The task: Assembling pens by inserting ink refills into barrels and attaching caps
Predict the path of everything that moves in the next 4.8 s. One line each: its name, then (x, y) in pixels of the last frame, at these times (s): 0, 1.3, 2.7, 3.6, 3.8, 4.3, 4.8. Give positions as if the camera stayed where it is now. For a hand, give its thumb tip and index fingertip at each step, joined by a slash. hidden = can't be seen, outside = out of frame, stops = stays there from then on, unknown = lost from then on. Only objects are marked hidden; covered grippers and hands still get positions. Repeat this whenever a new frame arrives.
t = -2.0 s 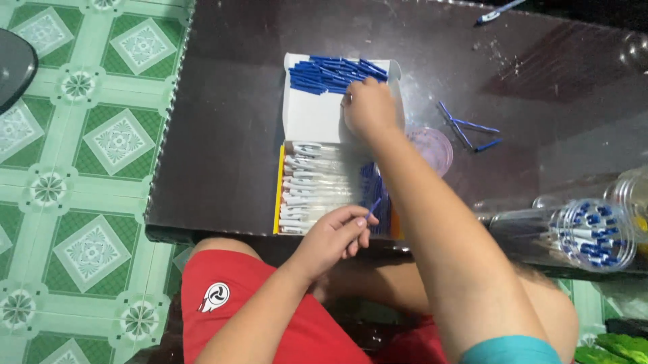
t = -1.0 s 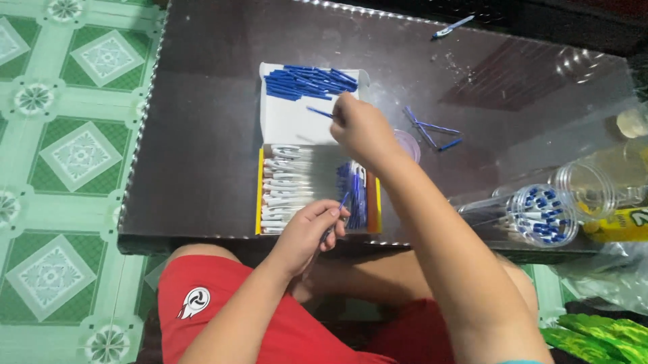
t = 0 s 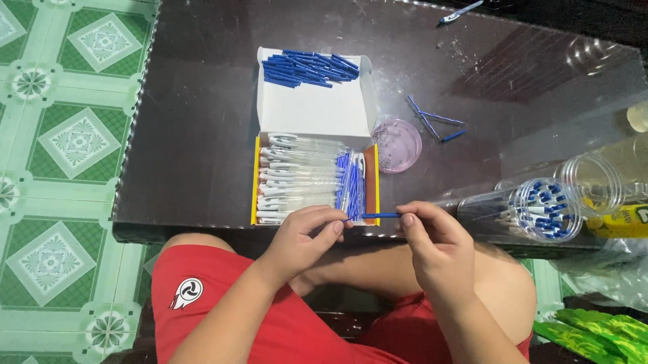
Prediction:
clear pen barrel with white clip: hidden (346, 227) (348, 234) (346, 234) (347, 233) (352, 232) (351, 242)
left hand: (341, 225)/(350, 226) (337, 230)/(356, 226) (340, 235)/(355, 232) (336, 238)/(352, 237) (337, 236)/(352, 231) (342, 236)/(360, 231) (343, 244)/(362, 246)
right hand: (407, 217)/(401, 211) (371, 211)/(370, 208) (368, 213)/(368, 220) (365, 211)/(369, 226) (365, 208)/(368, 225) (373, 206)/(376, 225) (374, 213)/(382, 234)

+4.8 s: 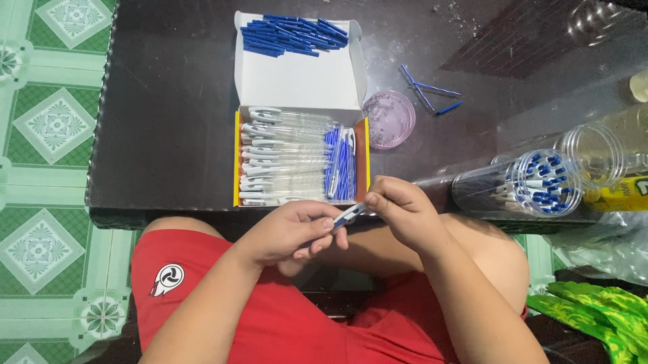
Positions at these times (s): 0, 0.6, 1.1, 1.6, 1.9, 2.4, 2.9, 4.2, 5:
clear pen barrel with white clip: (340, 220) (352, 217) (354, 217) (617, 203) (532, 188) hidden hidden hidden hidden
clear pen barrel with white clip: hidden hidden hidden hidden hidden hidden hidden (289, 154) (281, 196)
clear pen barrel with white clip: (336, 163) (336, 163) (336, 163) (336, 163) (336, 163) (336, 163) (329, 147) (338, 155) (338, 155)
left hand: (332, 222)/(352, 224) (340, 224)/(359, 222) (343, 222)/(360, 217) (335, 215)/(344, 220) (295, 181)/(299, 172) (286, 172)/(283, 168) (289, 169)/(289, 158) (259, 151)/(253, 147) (262, 152)/(267, 148)
right hand: (364, 189)/(372, 211) (390, 177)/(396, 201) (384, 184)/(390, 206) outside (528, 175)/(540, 176) (392, 180)/(380, 172) (348, 177)/(333, 173) (392, 133)/(387, 126) (387, 127)/(387, 122)

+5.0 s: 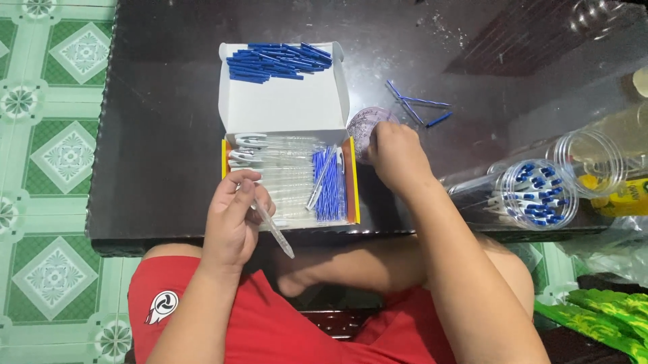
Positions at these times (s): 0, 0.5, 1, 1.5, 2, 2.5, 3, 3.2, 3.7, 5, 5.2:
clear pen barrel with white clip: (269, 221) (288, 215) (295, 244) (305, 226) (298, 230) hidden hidden hidden hidden hidden hidden
thin blue ink refill: hidden hidden (353, 226) (324, 235) (320, 202) (369, 183) (350, 195) (337, 198) (333, 195) stops
blue tubular pen cap: (438, 119) (438, 119) (438, 119) (438, 119) (438, 119) (438, 119) (438, 119) (438, 119) (438, 119) (407, 103) (408, 107)
left hand: (248, 179)/(254, 175) (254, 183)/(260, 170) (304, 212)/(311, 194) (315, 221)/(324, 220) (310, 214)/(325, 215) (313, 218)/(328, 225) (317, 223)/(334, 225) (310, 220)/(328, 218) stops
right hand: (378, 143)/(378, 138) (382, 139)/(378, 134) (348, 193)/(349, 177) (321, 210)/(321, 199) (332, 212)/(325, 177) (336, 195)/(326, 209) (320, 207)/(314, 215) (315, 214)/(295, 192) (444, 136)/(441, 107) (412, 116)/(416, 109) (413, 116)/(418, 115)

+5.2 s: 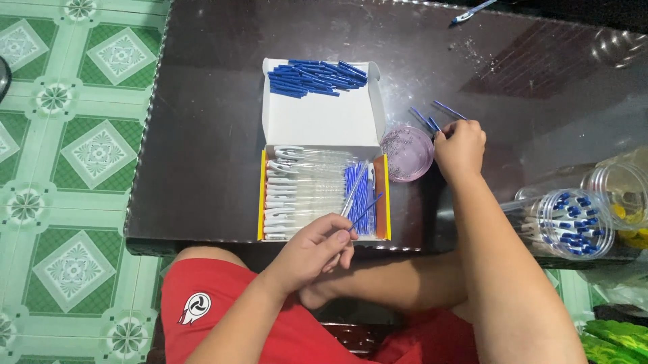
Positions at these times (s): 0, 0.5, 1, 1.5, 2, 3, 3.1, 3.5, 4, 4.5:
clear pen barrel with white clip: hidden hidden hidden hidden hidden (349, 259) (353, 257) (339, 275) (363, 238) (358, 237)
thin blue ink refill: (366, 210) (373, 211) (382, 224) (381, 221) (380, 222) hidden hidden hidden hidden hidden
blue tubular pen cap: (435, 126) (444, 140) (422, 199) (426, 200) (421, 203) (379, 235) (384, 237) hidden hidden hidden
left hand: (344, 232)/(356, 233) (351, 232)/(364, 232) (359, 237)/(368, 238) (358, 237)/(366, 237) (355, 238)/(364, 238) (353, 246)/(375, 246) (355, 249)/(376, 250) (361, 242)/(375, 246) (355, 239)/(366, 258) (351, 240)/(360, 252)
right hand: (441, 135)/(446, 135) (446, 163)/(460, 138) (415, 210)/(449, 158) (420, 206)/(443, 164) (413, 209)/(434, 167) (386, 215)/(377, 211) (387, 215)/(378, 218) (369, 236)/(363, 246) (397, 212)/(395, 210) (386, 208)/(392, 220)

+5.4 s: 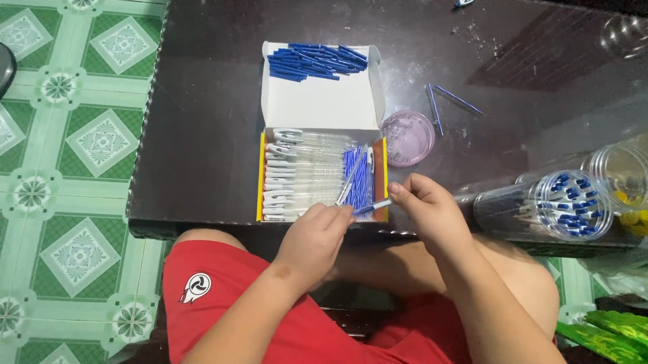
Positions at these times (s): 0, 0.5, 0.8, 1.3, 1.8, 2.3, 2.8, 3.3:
clear pen barrel with white clip: (361, 210) (367, 207) (441, 207) (564, 207) hidden hidden hidden hidden
left hand: (350, 225)/(353, 213) (349, 216)/(352, 206) (339, 214)/(343, 207) (328, 200)/(329, 191) (314, 198)/(314, 185) (312, 198)/(318, 187) (314, 198)/(321, 188) (322, 201)/(322, 191)
right hand: (392, 186)/(398, 204) (407, 177)/(413, 197) unknown

